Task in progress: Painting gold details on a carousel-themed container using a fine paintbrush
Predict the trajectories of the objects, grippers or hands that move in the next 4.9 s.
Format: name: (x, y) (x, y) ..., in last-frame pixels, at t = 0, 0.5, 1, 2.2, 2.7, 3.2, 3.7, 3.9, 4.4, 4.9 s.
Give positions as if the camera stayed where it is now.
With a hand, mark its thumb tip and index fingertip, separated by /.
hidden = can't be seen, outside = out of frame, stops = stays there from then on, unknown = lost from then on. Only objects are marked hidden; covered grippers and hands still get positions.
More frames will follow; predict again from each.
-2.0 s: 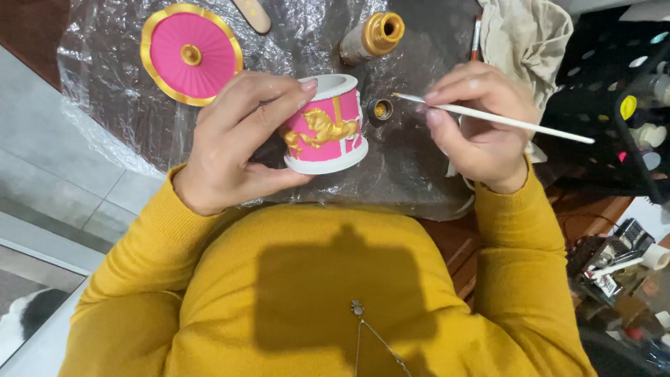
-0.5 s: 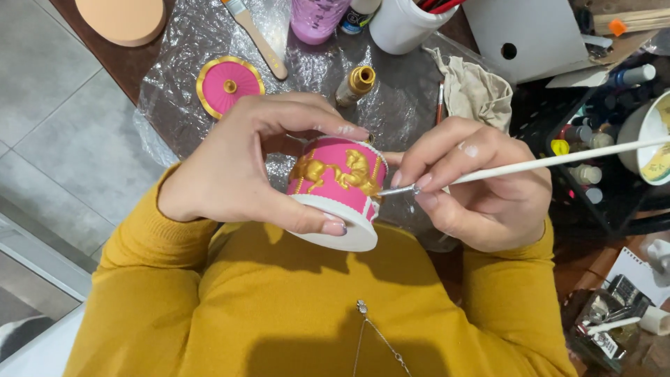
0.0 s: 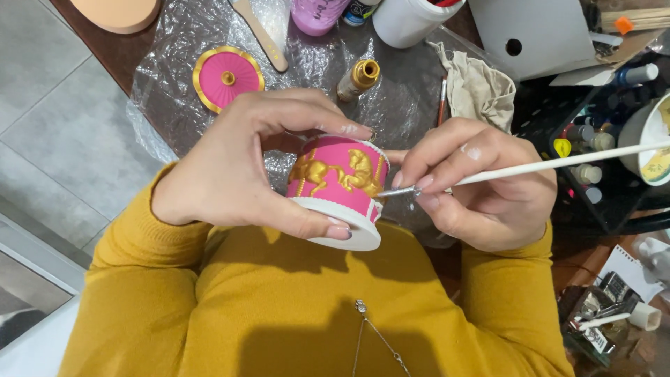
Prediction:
pink carousel container: (337, 191) (337, 190) (338, 190) (336, 188) (327, 171) (325, 179) (318, 187) (321, 187) (358, 188) (386, 178)
white fine paintbrush: (523, 169) (521, 166) (520, 169) (521, 180) (439, 133) (416, 141) (451, 135) (492, 127) (526, 182) (599, 177)
left hand: (346, 236)/(369, 141) (349, 237)/(370, 143) (350, 237)/(370, 145) (347, 231)/(367, 139) (306, 194)/(332, 125) (307, 197)/(334, 134) (310, 199)/(334, 142) (313, 200)/(334, 136) (355, 240)/(355, 110) (355, 216)/(381, 73)
right hand: (424, 193)/(428, 188) (423, 193)/(425, 185) (421, 197)/(425, 189) (419, 202)/(423, 193) (400, 135)/(403, 130) (383, 140)/(390, 141) (402, 139)/(404, 137) (460, 126)/(454, 128) (527, 182)/(528, 184) (515, 187)/(524, 175)

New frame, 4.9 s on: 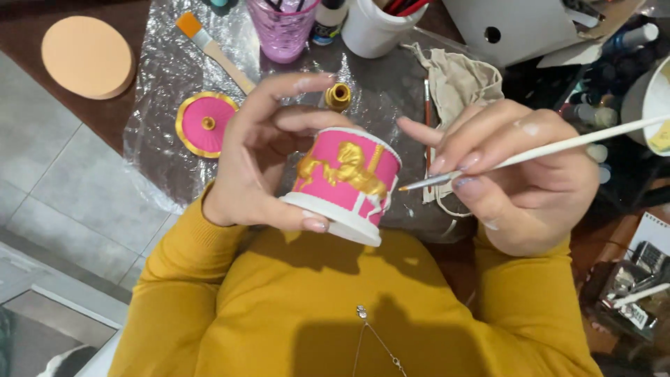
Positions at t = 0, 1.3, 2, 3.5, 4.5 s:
pink carousel container: (344, 184) (333, 176) stops
white fine paintbrush: (534, 154) (491, 165) (488, 167) (487, 174) (498, 191)
left hand: (321, 225)/(324, 89) (340, 229)/(318, 104) (343, 230)/(320, 101) (340, 226)/(319, 98) (337, 220)/(317, 98)
right hand: (463, 174)/(468, 162) (420, 189)/(414, 182) (417, 188)/(413, 181) (419, 192)/(416, 184) (423, 204)/(415, 199)

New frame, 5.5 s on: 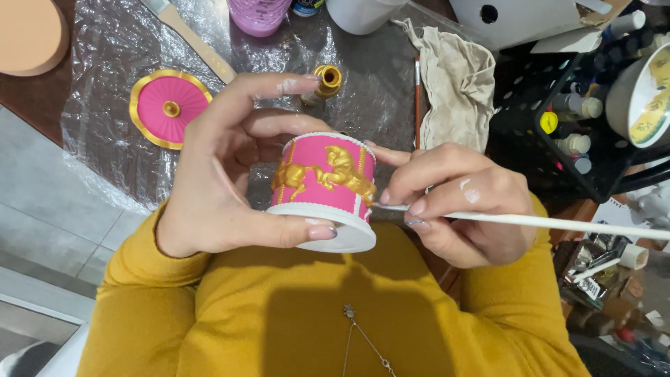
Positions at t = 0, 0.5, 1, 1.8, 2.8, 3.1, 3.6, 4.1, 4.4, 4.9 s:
white fine paintbrush: (521, 220) (527, 182) (519, 200) (522, 208) (539, 186) (545, 174) (546, 183) (535, 214) (533, 228) (531, 223)
left hand: (327, 232)/(310, 88) (317, 237)/(307, 88) (322, 231)/(301, 88) (318, 235)/(294, 89) (319, 244)/(298, 93) (317, 245)/(295, 94) (316, 239)/(294, 91) (340, 258)/(292, 96) stops
right hand: (425, 221)/(414, 219) (443, 208)/(441, 191) (423, 215)/(413, 203) (428, 217)/(424, 205) (424, 207)/(409, 200) (442, 191)/(434, 182) (443, 199)/(425, 190) (436, 218)/(422, 211) (424, 224)/(416, 212) (423, 225)/(409, 210)

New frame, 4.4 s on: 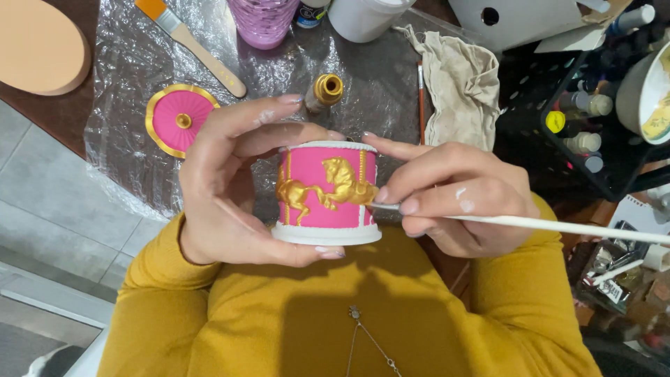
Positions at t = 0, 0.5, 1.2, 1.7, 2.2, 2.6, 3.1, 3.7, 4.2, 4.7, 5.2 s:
pink carousel container: (327, 192) (328, 192) (329, 193) (330, 194) (331, 194) (333, 198) (332, 193) (329, 179) (328, 175) (328, 174) (335, 174)
white fine paintbrush: (520, 222) (518, 217) (517, 217) (515, 209) (516, 205) (515, 168) (519, 187) (467, 278) (464, 277) (490, 277) (489, 262)
left hand: (336, 261)/(282, 108) (338, 258)/(283, 109) (342, 260)/(287, 113) (343, 260)/(288, 119) (344, 262)/(289, 121) (348, 258)/(299, 123) (352, 249)/(303, 132) (363, 225)/(311, 153) (358, 220)/(319, 161) (353, 220)/(317, 163) (356, 230)/(318, 177)
right hand: (415, 222)/(407, 211) (414, 223)/(401, 210) (416, 223)/(403, 209) (409, 214)/(399, 205) (404, 212)/(401, 200) (413, 188)/(405, 179) (426, 200)/(426, 185) (400, 231)/(394, 224) (391, 228)/(389, 218) (403, 233)/(403, 224) (415, 226)/(408, 219)

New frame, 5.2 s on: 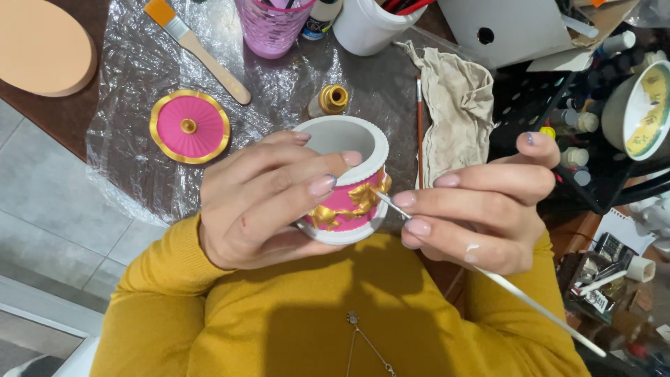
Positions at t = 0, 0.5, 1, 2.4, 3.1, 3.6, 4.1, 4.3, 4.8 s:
white fine paintbrush: (490, 273) (501, 273) (507, 274) (503, 286) (478, 296) (483, 293) (478, 292) (456, 290) (455, 287)
left hand: (358, 236)/(327, 183) (356, 236)/(325, 183) (354, 239)/(322, 189) (353, 238)/(319, 191) (349, 233)/(327, 192) (360, 231)/(313, 180) (362, 228)/(306, 164) (361, 229)/(306, 162) (359, 231)/(312, 168)
right hand: (418, 235)/(411, 228) (414, 233)/(406, 228) (425, 234)/(419, 229) (421, 244)/(415, 238) (408, 249)/(397, 241) (417, 257)/(414, 246) (396, 257)/(402, 241) (386, 260)/(390, 241) (387, 255)/(390, 240)

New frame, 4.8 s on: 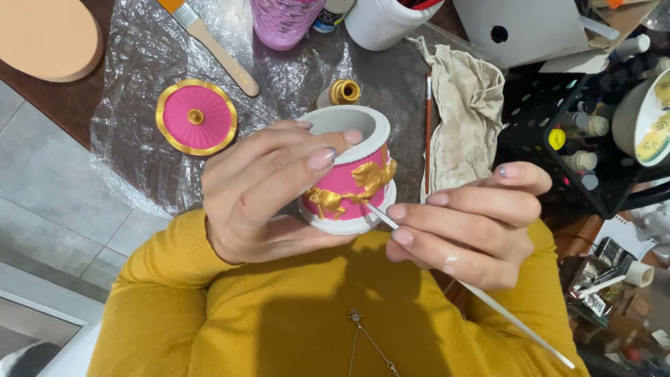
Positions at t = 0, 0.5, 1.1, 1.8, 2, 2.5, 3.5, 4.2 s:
pink carousel container: (347, 170) (346, 169) (339, 223) (300, 258) (294, 215) (288, 191) (306, 196) (297, 170)
white fine paintbrush: (468, 285) (478, 289) (448, 169) (436, 274) (599, 218) (460, 133) (443, 136) (416, 163)
left hand: (370, 225)/(328, 158) (370, 222)/(324, 153) (345, 286)/(243, 178) (263, 298)/(297, 170) (190, 214)/(318, 148) (216, 144)/(324, 145) (240, 162)/(321, 144) (224, 153)/(286, 122)
right hand: (398, 250)/(402, 236) (404, 238)/(403, 232) (395, 277)/(408, 123) (345, 347)/(410, 239) (537, 190)/(514, 157) (407, 135)/(404, 131) (395, 143)/(393, 142) (377, 167)/(380, 158)

